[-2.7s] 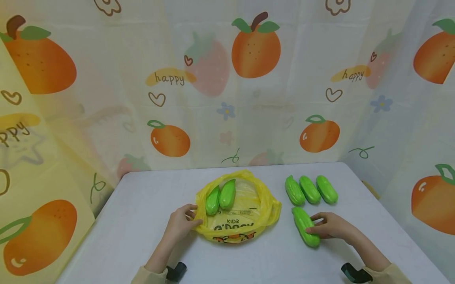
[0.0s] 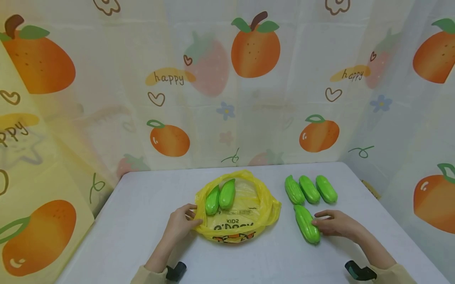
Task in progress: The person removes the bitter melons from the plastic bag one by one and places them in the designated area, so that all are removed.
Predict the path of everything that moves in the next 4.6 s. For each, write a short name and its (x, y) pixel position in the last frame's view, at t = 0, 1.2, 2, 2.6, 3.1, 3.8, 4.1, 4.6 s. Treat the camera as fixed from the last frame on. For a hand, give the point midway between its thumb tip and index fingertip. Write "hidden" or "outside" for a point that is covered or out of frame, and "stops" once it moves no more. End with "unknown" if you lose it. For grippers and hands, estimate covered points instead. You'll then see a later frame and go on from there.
right hand: (309, 218) (297, 196) (274, 186) (260, 184) (250, 183) (238, 183) (235, 182) (231, 184)

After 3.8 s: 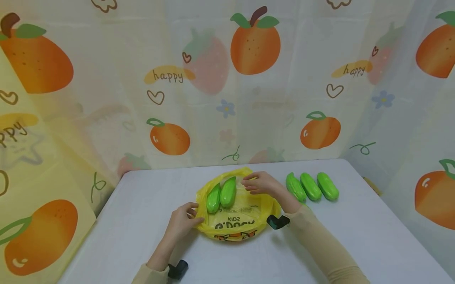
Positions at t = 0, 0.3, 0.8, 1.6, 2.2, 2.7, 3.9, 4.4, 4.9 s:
right hand: (239, 181) (235, 181) (231, 183) (228, 187) (227, 190) (227, 191) (226, 198) stops

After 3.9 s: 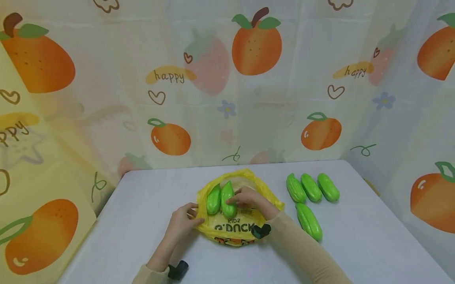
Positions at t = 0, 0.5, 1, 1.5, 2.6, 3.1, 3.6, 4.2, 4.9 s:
green bitter melon: (228, 200) (229, 200) (229, 200) (230, 198) (234, 196) (235, 195) (238, 195) (243, 194) (250, 194)
right hand: (227, 199) (226, 200) (227, 200) (228, 197) (230, 195) (232, 193) (235, 192) (239, 191) (248, 191)

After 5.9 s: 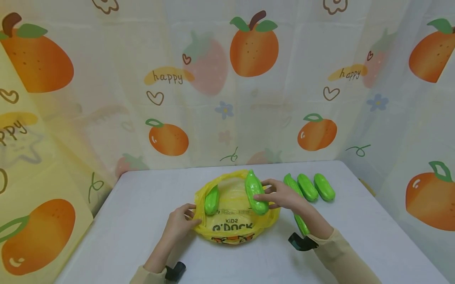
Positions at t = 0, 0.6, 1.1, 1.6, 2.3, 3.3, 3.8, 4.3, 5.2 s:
green bitter melon: (256, 193) (261, 195) (267, 196) (275, 196) (283, 194) (293, 195) (300, 199) (306, 201) (316, 205)
right hand: (253, 190) (257, 192) (264, 194) (272, 194) (281, 192) (291, 194) (298, 196) (303, 197) (314, 201)

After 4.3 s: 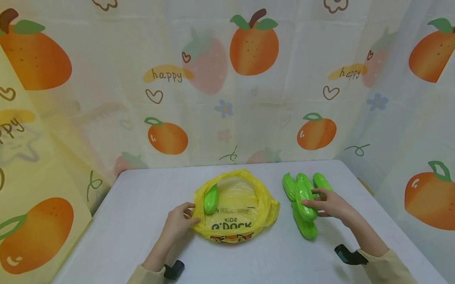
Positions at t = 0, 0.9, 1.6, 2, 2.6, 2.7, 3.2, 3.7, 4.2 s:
green bitter melon: (305, 200) (315, 205) (321, 211) (323, 216) stops
right hand: (303, 196) (313, 201) (318, 208) (319, 212) stops

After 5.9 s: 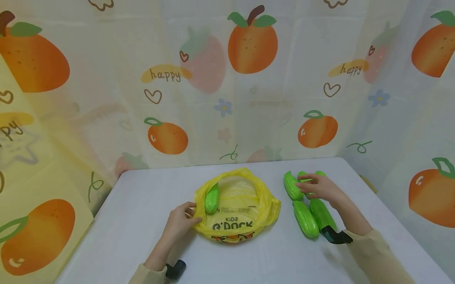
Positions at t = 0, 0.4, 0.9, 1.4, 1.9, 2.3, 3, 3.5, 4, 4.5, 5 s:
right hand: (292, 181) (275, 178) (257, 176) (241, 178) (225, 182) (214, 187) (211, 192) (208, 196) (206, 200) stops

